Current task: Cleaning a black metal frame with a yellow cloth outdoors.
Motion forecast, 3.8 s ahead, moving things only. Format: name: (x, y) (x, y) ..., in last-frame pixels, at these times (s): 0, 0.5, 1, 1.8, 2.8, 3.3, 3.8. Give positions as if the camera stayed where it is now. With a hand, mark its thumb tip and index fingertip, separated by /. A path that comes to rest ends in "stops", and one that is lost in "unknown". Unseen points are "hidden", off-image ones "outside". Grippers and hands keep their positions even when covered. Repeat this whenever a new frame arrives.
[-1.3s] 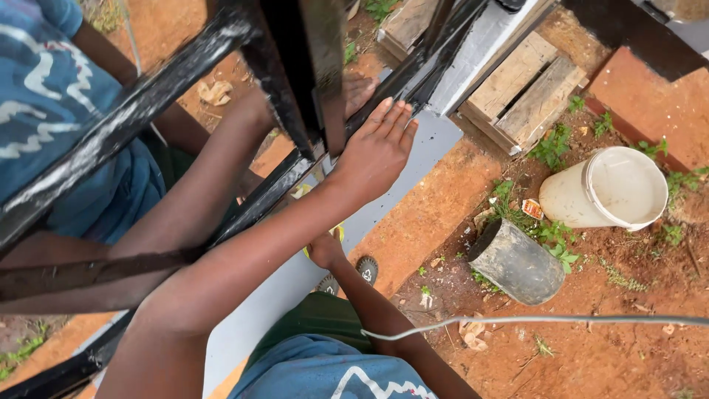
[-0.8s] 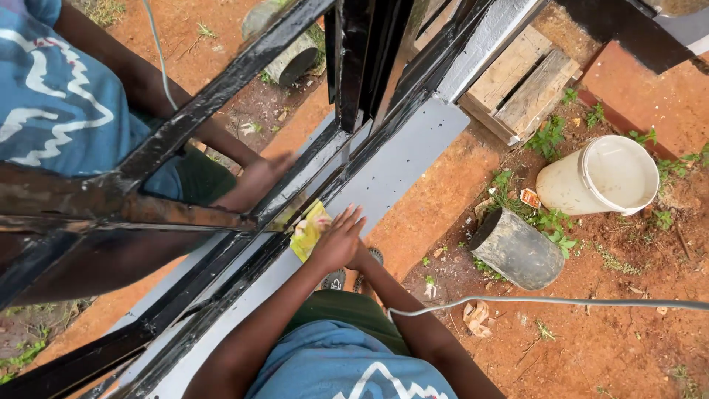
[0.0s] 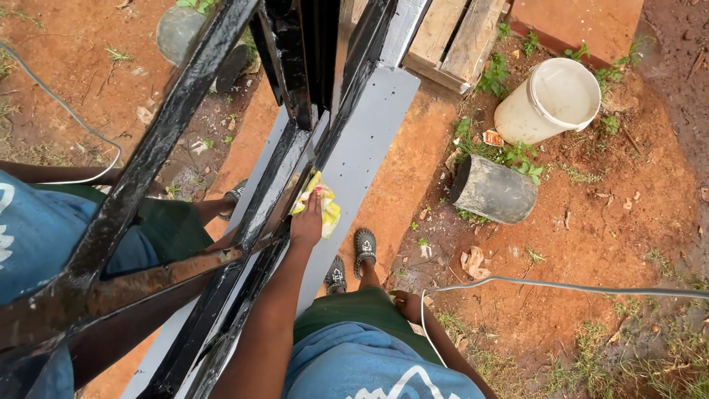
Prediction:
yellow cloth: (317, 205) (310, 247) (307, 283) (308, 260) (293, 291) (282, 312) (293, 302)
left hand: (313, 217)/(316, 193) (306, 266)/(302, 244) (311, 304)/(299, 284) (319, 276)/(302, 256) (303, 315)/(282, 307) (297, 343)/(275, 336) (294, 317)/(290, 294)
right hand: (392, 301)/(389, 293) (403, 274)/(399, 265) (364, 266)/(352, 257) (420, 271)/(413, 261) (420, 267)/(410, 257) (398, 285)/(388, 275) (384, 324)/(374, 311)

